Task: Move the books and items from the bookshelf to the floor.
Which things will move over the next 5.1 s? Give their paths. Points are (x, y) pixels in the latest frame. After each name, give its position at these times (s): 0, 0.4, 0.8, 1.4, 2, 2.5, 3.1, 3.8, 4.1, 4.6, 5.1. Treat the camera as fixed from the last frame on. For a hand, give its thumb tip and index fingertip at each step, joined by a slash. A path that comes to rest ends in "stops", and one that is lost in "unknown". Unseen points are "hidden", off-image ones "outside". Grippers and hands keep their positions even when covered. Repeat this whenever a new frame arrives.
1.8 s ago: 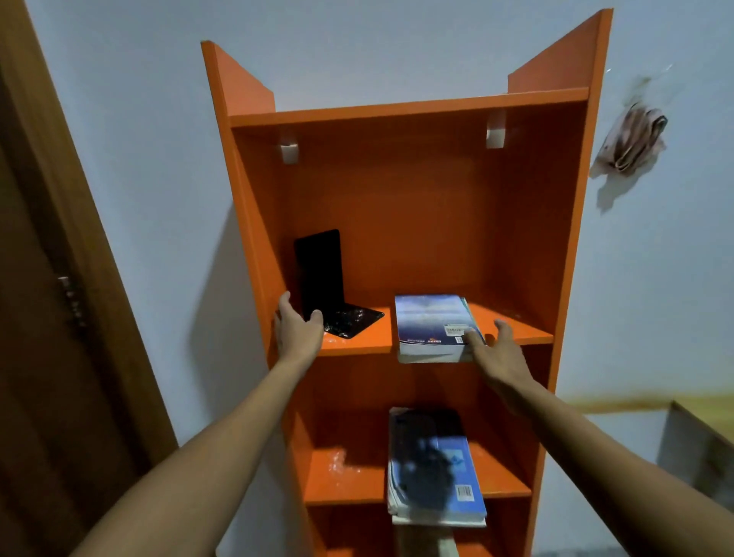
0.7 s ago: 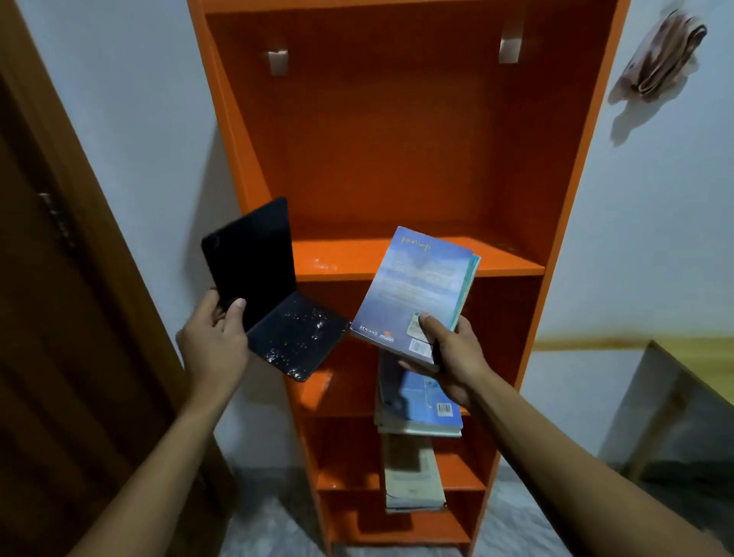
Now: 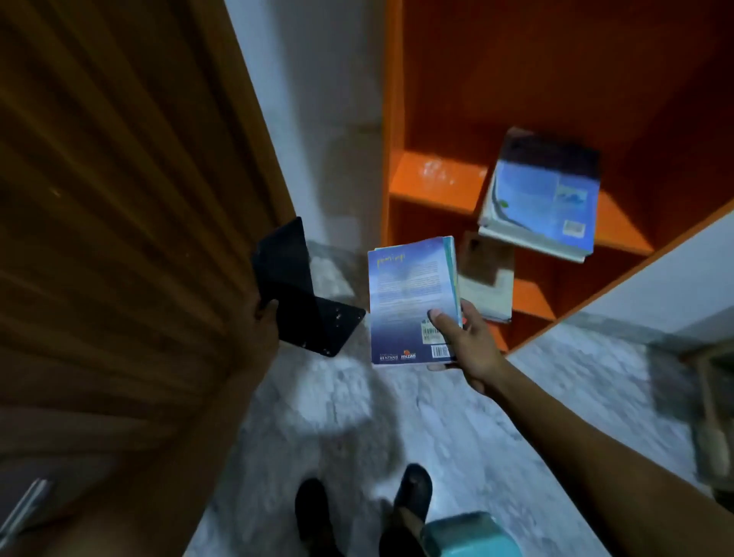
black metal bookend: (299, 296) (330, 366) (345, 369) (343, 372) hidden hidden hidden (342, 369) stops
purple-blue paperback stack: (413, 302) (390, 384) (390, 390) (386, 400) hidden hidden hidden (392, 404) (392, 404) hidden hidden
large bright blue textbook stack: (542, 195) (542, 195) (542, 195) (542, 195) (542, 195) (535, 214) (509, 261) (477, 338) (439, 367) (403, 391) (386, 407)
beige paperback stack: (486, 279) (486, 279) (486, 279) (486, 279) (486, 279) (488, 277) (472, 283) (452, 342) (410, 386) (386, 419) hidden
left hand: (274, 300)/(269, 294) (316, 373)/(315, 362) (334, 372)/(332, 364) (328, 364)/(328, 357) (404, 285)/(404, 267) (476, 289)/(454, 267) (447, 310)/(433, 291) (427, 361)/(421, 346) (397, 395)/(390, 387) (374, 405)/(374, 404) (355, 380)/(355, 377)
right hand: (432, 313)/(437, 303) (401, 388)/(408, 386) (399, 395)/(404, 394) (399, 403)/(402, 405) (494, 340)/(494, 335) (580, 236)/(578, 234) (528, 271)/(530, 263) (500, 346)/(508, 334) (462, 375)/(469, 366) (420, 404)/(421, 399) (394, 433)/(398, 436)

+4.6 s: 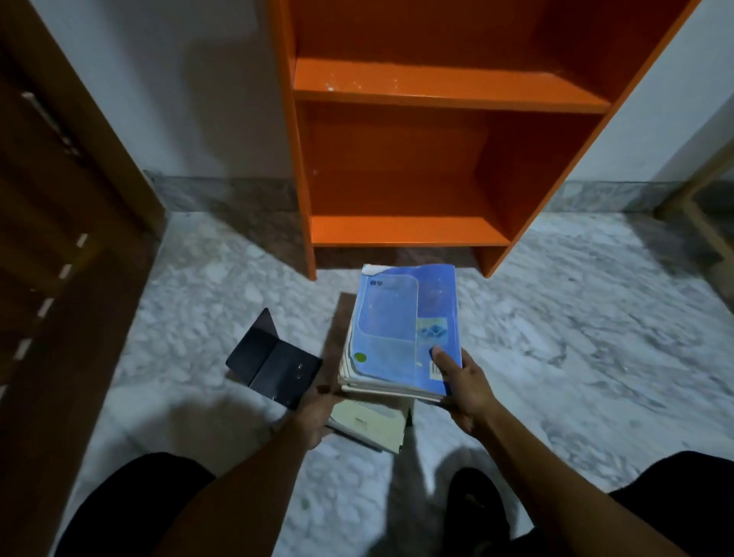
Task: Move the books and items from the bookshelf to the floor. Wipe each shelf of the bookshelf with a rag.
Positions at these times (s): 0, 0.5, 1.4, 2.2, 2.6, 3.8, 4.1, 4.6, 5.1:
large bright blue textbook stack: (403, 331) (369, 391) (515, 175) hidden hidden hidden hidden hidden hidden
left hand: (346, 397)/(346, 396) (298, 366)/(296, 363) outside unknown
right hand: (434, 351)/(430, 344) (396, 432)/(403, 434) outside unknown

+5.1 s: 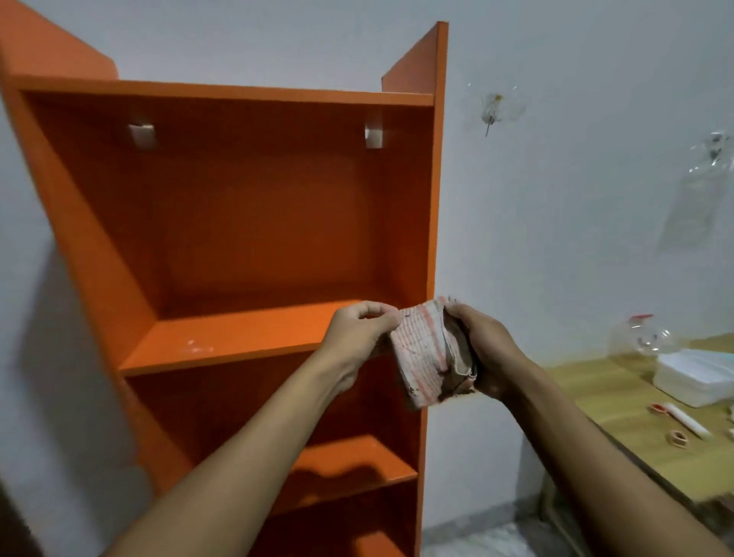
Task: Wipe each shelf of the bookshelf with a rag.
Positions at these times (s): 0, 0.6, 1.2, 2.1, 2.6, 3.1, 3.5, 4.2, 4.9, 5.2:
pink striped rag: (432, 351) (355, 316) (354, 305) (331, 261) (331, 291) (230, 347) (248, 289) (187, 313) (142, 354) (138, 361)
left hand: (401, 323)/(399, 320) (250, 334)/(255, 333) (247, 352)/(255, 342) (225, 352)/(219, 335) (225, 354)/(218, 337) (165, 363)/(165, 331) (147, 389)/(117, 341) (137, 395)/(111, 343) (106, 395)/(90, 337) (102, 391)/(82, 334)
right hand: (447, 302)/(425, 318) (368, 295)/(362, 294) (337, 309)/(352, 298) (340, 274)/(335, 257) (314, 290)/(327, 296) (240, 359)/(217, 344) (261, 297)/(240, 282) (187, 301)/(201, 323) (138, 364)/(127, 350) (168, 383)/(141, 388)

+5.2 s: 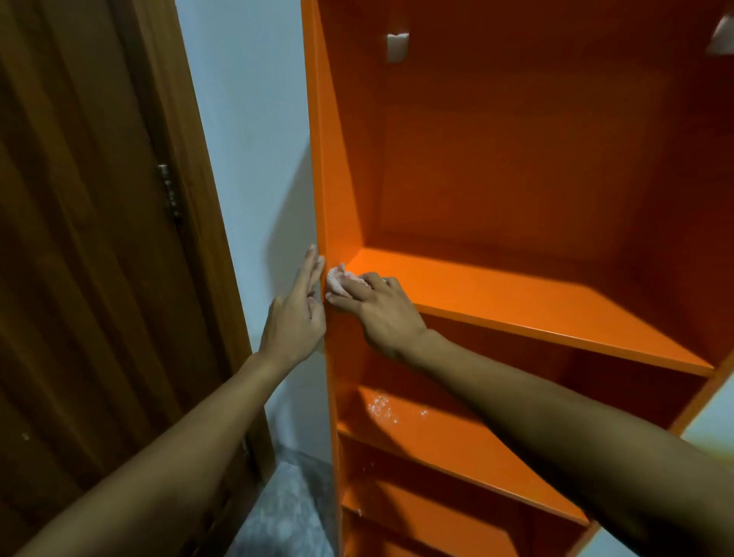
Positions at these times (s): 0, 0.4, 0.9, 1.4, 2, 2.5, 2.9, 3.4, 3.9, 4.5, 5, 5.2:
pink striped rag: (343, 281) (415, 322) (627, 377) (537, 439) (492, 456) (463, 426) (500, 416) (399, 408) (379, 410) (359, 394) (354, 472) (361, 446)
left hand: (315, 299)/(311, 245) (326, 326)/(324, 279) (421, 425)/(433, 386) (436, 478)/(432, 450) (431, 467)/(413, 442) (396, 449)/(376, 430) (399, 447)/(373, 423) (360, 449)/(351, 420) (343, 445)/(329, 410) (336, 451)/(328, 406) (334, 448)/(327, 410) (341, 443)/(326, 413)
right hand: (363, 313)/(340, 307) (451, 350)/(432, 347) (649, 393)/(607, 389) (552, 466)/(537, 427) (490, 476)/(490, 452) (481, 453)/(461, 424) (488, 421)/(490, 405) (397, 421)/(400, 401) (391, 420)/(377, 408) (356, 404)/(355, 391) (372, 468)/(342, 474) (377, 461)/(366, 466)

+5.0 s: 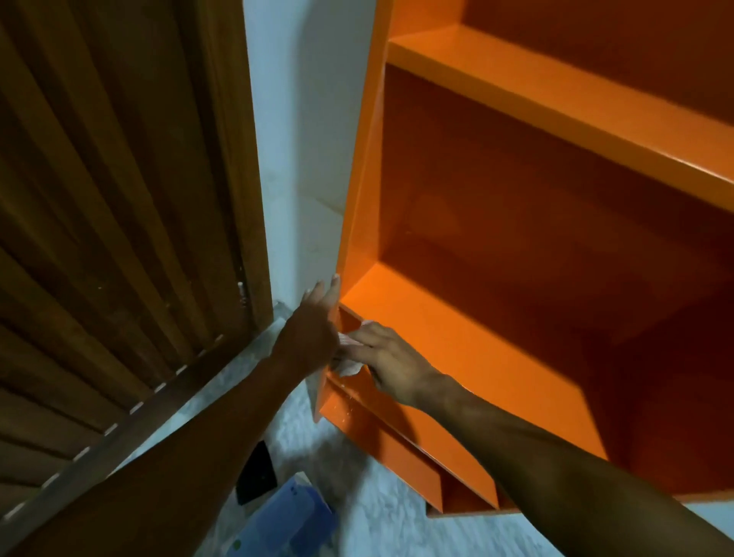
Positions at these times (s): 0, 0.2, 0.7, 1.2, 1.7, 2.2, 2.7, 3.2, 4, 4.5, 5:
pink striped rag: (347, 355) (363, 330) (449, 388) (510, 481) (472, 443) (404, 451) (493, 416) (424, 418) (444, 381) (368, 415) (415, 347)
left hand: (330, 323)/(331, 276) (340, 319)/(330, 280) (353, 393)/(344, 354) (400, 458)/(401, 415) (403, 451)/(401, 421) (384, 426)/(388, 402) (388, 430)/(387, 400) (388, 429)/(388, 401) (353, 405)/(350, 378) (335, 409)/(340, 383) (327, 397)/(327, 373)
right hand: (370, 357)/(333, 353) (379, 351)/(363, 352) (466, 419)/(447, 407) (547, 520)/(508, 474) (472, 442)/(474, 433) (415, 466)/(400, 444) (480, 426)/(479, 426) (417, 427)/(421, 409) (437, 386)/(440, 366) (375, 425)/(363, 412) (403, 347)/(413, 332)

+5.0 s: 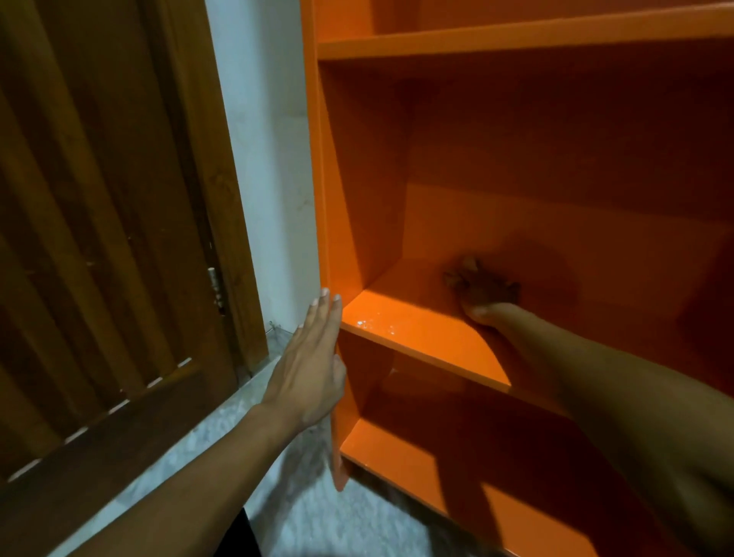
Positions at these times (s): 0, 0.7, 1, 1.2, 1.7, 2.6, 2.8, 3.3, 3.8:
pink striped rag: (469, 277) (361, 291) (341, 328) (364, 357) (510, 424) (563, 511) (527, 516) (494, 484) (525, 469)
left hand: (338, 349)/(331, 291) (330, 392)/(327, 339) (325, 405)/(331, 346) (327, 405)/(328, 348) (382, 462)/(384, 399) (430, 525)/(416, 491) (424, 523)/(414, 492) (407, 515)/(409, 478) (412, 517)/(409, 480)
right hand: (451, 275)/(460, 261) (354, 299)/(354, 287) (365, 353)/(330, 342) (383, 377)/(363, 380) (547, 448)/(500, 441) (558, 515)/(550, 513) (526, 533)/(520, 505) (508, 512)/(489, 480) (496, 473)/(498, 453)

